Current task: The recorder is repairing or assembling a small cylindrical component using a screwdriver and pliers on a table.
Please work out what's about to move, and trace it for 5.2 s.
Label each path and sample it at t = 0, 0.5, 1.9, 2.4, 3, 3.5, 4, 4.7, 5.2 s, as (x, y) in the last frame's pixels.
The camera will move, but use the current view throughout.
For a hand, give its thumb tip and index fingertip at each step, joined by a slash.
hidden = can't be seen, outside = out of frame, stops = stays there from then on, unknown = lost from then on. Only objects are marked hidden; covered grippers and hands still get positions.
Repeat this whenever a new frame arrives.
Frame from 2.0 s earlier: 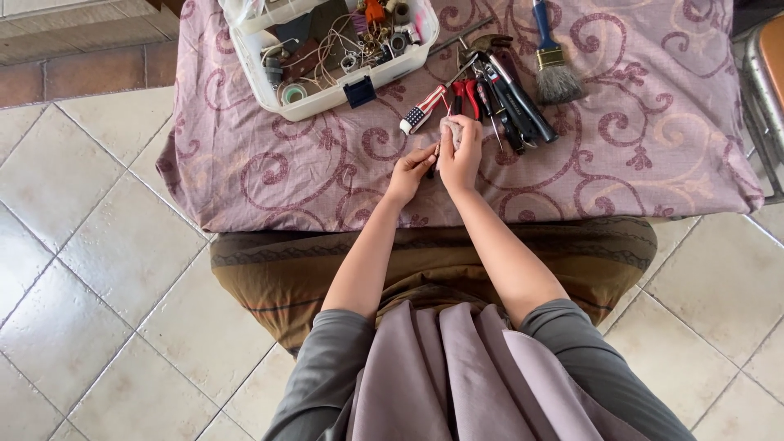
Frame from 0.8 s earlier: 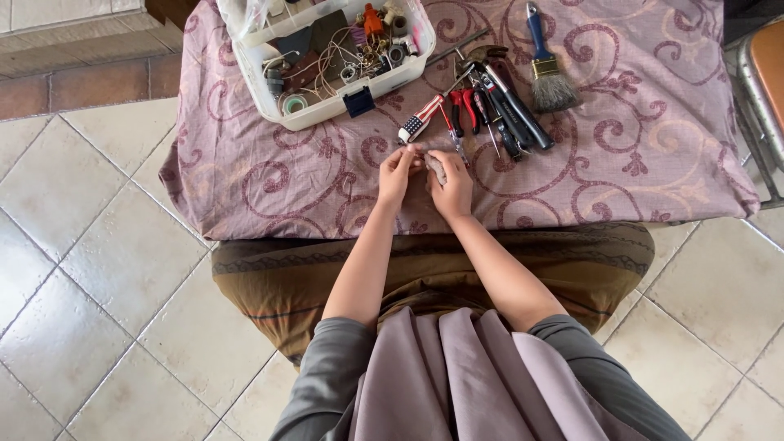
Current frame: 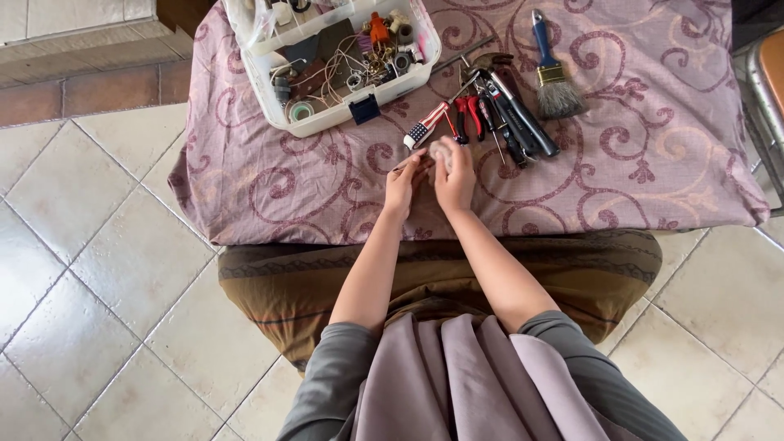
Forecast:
small crumpled grey cloth: (441, 156) (430, 164) (443, 154) (429, 163) (460, 152) (456, 154) (449, 152) (439, 160) (437, 162)
left hand: (415, 156)/(426, 148) (413, 155)/(420, 148) (400, 149)/(414, 147) (409, 154)/(415, 146) (409, 155)/(413, 147) (409, 156)/(412, 148) (404, 153)/(400, 138) (424, 163)/(432, 158) (418, 162)/(424, 162)
right hand: (435, 155)/(435, 141) (425, 160)/(428, 147) (442, 149)/(448, 136) (425, 158)/(428, 146) (454, 146)/(460, 138) (451, 149)/(457, 142) (447, 147)/(455, 134) (433, 154)/(440, 147) (431, 159)/(436, 152)

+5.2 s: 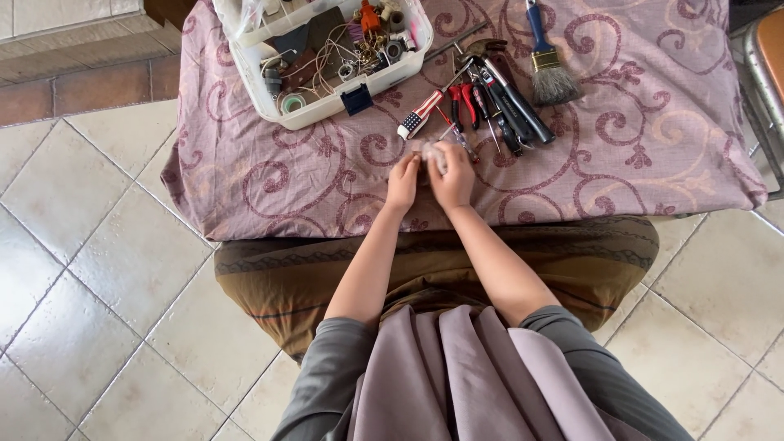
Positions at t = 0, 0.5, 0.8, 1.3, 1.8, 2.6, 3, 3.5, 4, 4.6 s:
small crumpled grey cloth: (435, 157) (460, 148) (446, 151) (443, 152) (442, 154) (446, 152) (433, 161) (425, 168) (428, 167) (438, 142)
left hand: (416, 157)/(422, 157) (410, 162)/(412, 150) (405, 170)/(411, 152) (399, 167)/(406, 151) (398, 169)/(406, 151) (407, 165)/(405, 156) (407, 168)/(408, 155) (408, 168)/(408, 157) (407, 166)/(407, 156) (404, 160)/(404, 153)
right hand: (429, 153)/(434, 146) (451, 143)/(457, 136) (440, 148)/(446, 138) (434, 148)/(443, 141) (435, 151)/(441, 142) (440, 150)/(446, 138) (431, 156)/(440, 148) (419, 165)/(425, 154) (421, 163)/(426, 155) (432, 139)/(439, 127)

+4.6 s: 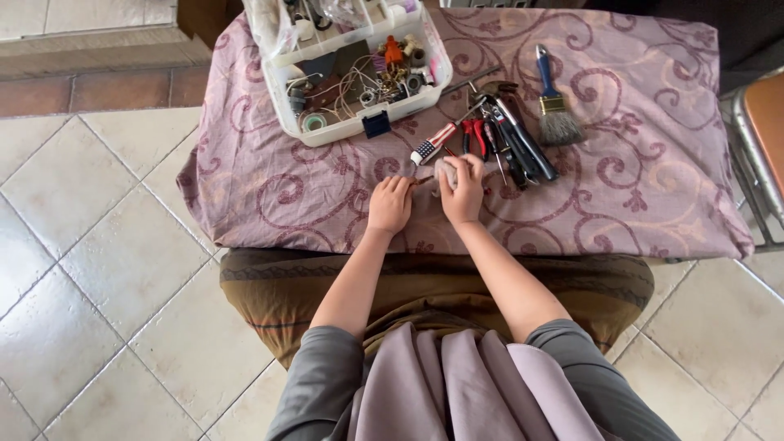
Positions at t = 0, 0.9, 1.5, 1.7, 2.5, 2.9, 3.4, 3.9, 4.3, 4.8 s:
small crumpled grey cloth: (446, 173) (394, 77) (471, 98) (503, 131) (462, 173) (474, 168) (462, 164) (468, 161) (450, 167) (456, 165)
small red screwdriver with clear handle: (451, 154) (451, 154) (451, 154) (451, 154) (463, 187) (465, 197) (453, 197) (452, 197) (443, 199) (443, 198)
left hand: (412, 187)/(413, 180) (356, 98)/(352, 89) (368, 102)/(370, 91) (442, 138)/(443, 129) (446, 178)/(448, 174) (438, 180)/(437, 175) (429, 183)/(427, 175) stops
right hand: (441, 170)/(448, 159) (390, 82)/(391, 72) (466, 90)/(472, 79) (499, 126)/(505, 116) (451, 171)/(457, 165) (461, 167)/(474, 163) (458, 163)/(471, 154) (463, 165)/(469, 154) (449, 173)/(448, 159) (454, 171)/(457, 156)

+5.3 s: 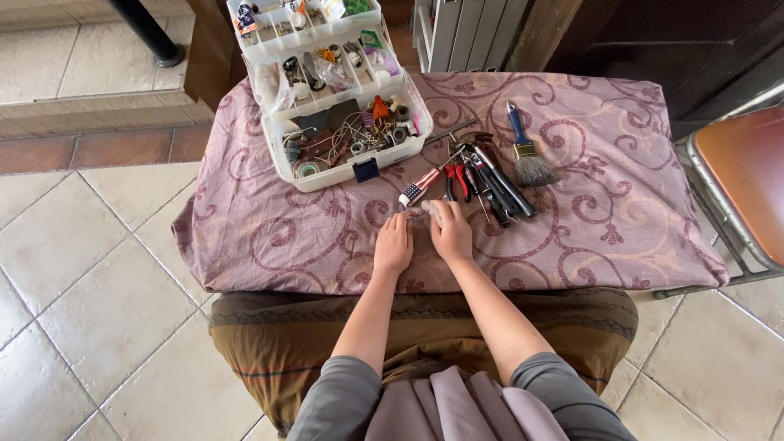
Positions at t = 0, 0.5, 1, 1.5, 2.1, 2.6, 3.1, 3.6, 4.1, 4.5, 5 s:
small crumpled grey cloth: (431, 211) (426, 220) (427, 221) (432, 217) (420, 225) (424, 221) (430, 214) (427, 217) (434, 213) (421, 224) (422, 223)
right hand: (432, 215)/(432, 201) (427, 223)/(423, 206) (427, 221)/(424, 208) (424, 220)/(429, 206) (418, 227)/(416, 214) (421, 221)/(423, 210) (428, 216)/(433, 206) (426, 219)/(430, 208) (429, 215)/(434, 206) (420, 223)/(420, 211) (422, 223)/(420, 211)

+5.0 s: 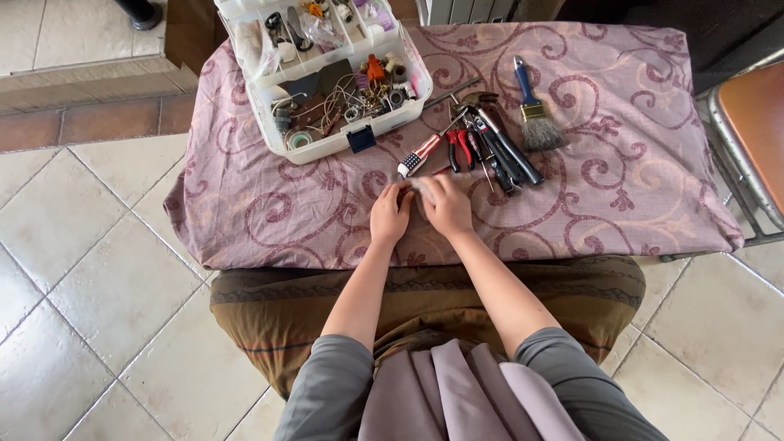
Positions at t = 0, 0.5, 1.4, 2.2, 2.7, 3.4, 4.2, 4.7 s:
small crumpled grey cloth: (421, 190) (428, 187) (433, 180) (428, 193) (440, 177) (438, 193) (432, 190) (443, 171)
small red screwdriver with clear handle: (408, 185) (409, 183) (414, 184) (416, 192) (420, 168) (427, 167) (427, 168) (435, 181)
left hand: (409, 192)/(406, 182) (405, 191)/(406, 182) (402, 194)/(401, 186) (413, 197)/(412, 190) (428, 193)/(430, 183) (425, 188)/(423, 173) (422, 192)/(423, 174) (434, 196)/(432, 181)
right hand: (421, 190)/(419, 178) (426, 187)/(424, 177) (433, 182)/(437, 169) (426, 191)/(425, 179) (433, 179)/(441, 165) (438, 199)/(436, 180) (429, 193)/(436, 177) (437, 170)/(446, 163)

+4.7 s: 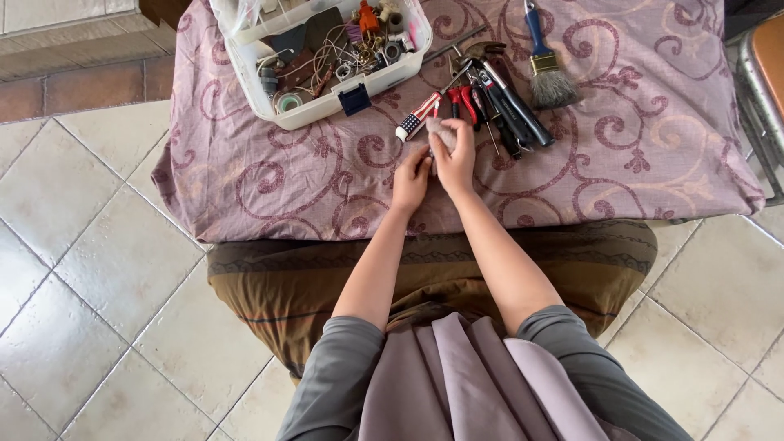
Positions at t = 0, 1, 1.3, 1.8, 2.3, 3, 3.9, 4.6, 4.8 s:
small crumpled grey cloth: (441, 134) (437, 155) (444, 139) (463, 136) (423, 165) (433, 158) (454, 142) (430, 162) (441, 154)
small red screwdriver with clear handle: (432, 145) (428, 136) (437, 150) (442, 153) (409, 136) (422, 139) (439, 152) (418, 135) (427, 141)
left hand: (431, 160)/(430, 144) (418, 151)/(422, 134) (434, 164)/(437, 148) (433, 162)/(434, 149) (407, 150)/(409, 138) (414, 152)/(417, 137) (425, 162)/(432, 149) (417, 153)/(419, 139) (420, 156)/(422, 140)
right hand: (433, 133)/(444, 124) (428, 152)/(434, 144) (445, 142)/(447, 129) (456, 137)/(462, 126) (420, 166)/(422, 156) (426, 158)/(431, 151) (453, 141)/(452, 131) (426, 160)/(426, 148) (434, 153)/(439, 144)

